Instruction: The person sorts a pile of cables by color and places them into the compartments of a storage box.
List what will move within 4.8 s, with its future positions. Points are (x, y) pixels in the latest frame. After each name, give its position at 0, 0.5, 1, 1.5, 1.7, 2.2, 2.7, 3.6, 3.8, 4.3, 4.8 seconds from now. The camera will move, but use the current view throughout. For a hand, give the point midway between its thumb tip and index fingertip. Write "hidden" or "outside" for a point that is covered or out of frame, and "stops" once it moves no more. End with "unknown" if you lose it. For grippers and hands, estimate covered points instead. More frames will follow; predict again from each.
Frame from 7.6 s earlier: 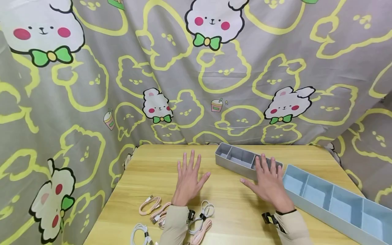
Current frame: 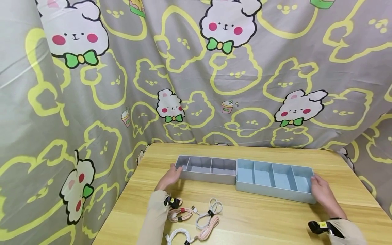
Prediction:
gray divided storage box: (206, 169) (201, 171) stops
blue divided storage box: (274, 181) (269, 180) stops
left hand: (176, 166) (171, 168) (168, 168) stops
right hand: (318, 173) (311, 171) (307, 171) (306, 170) (304, 170) (298, 173) stops

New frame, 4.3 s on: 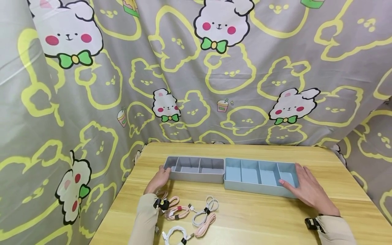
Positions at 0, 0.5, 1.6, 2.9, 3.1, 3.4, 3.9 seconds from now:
left hand: (164, 167) (164, 167) (164, 167) (161, 171) (160, 174) (157, 175) (154, 180)

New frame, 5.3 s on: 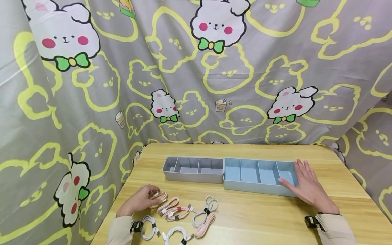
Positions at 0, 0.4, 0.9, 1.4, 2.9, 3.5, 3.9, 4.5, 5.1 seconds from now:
coiled pink cable: (158, 198) (160, 197) (159, 197) (158, 197) (160, 188) (166, 183) (171, 181) (176, 177) (181, 173)
left hand: (160, 199) (160, 200) (159, 201) (157, 201) (160, 193) (164, 189) (167, 187) (174, 183) (180, 178)

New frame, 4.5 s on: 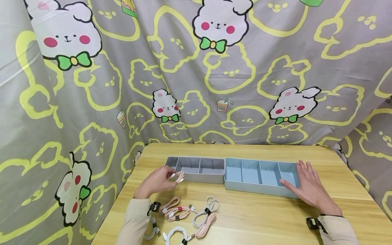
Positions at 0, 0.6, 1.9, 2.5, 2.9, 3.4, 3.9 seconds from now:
coiled pink cable: (177, 177) (182, 174) (194, 167) (202, 166) (207, 165) (212, 164) (217, 164)
left hand: (175, 183) (181, 178) (193, 171) (200, 170) (206, 169) (210, 169) (215, 168)

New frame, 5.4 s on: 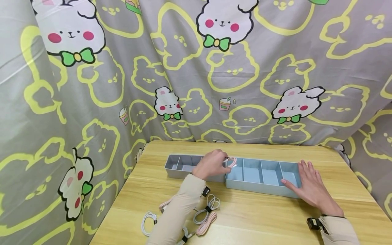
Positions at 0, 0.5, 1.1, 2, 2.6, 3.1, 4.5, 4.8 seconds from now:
coiled pink cable: (231, 162) (234, 162) (237, 163) stops
left hand: (229, 166) (231, 168) (233, 169) (235, 170) stops

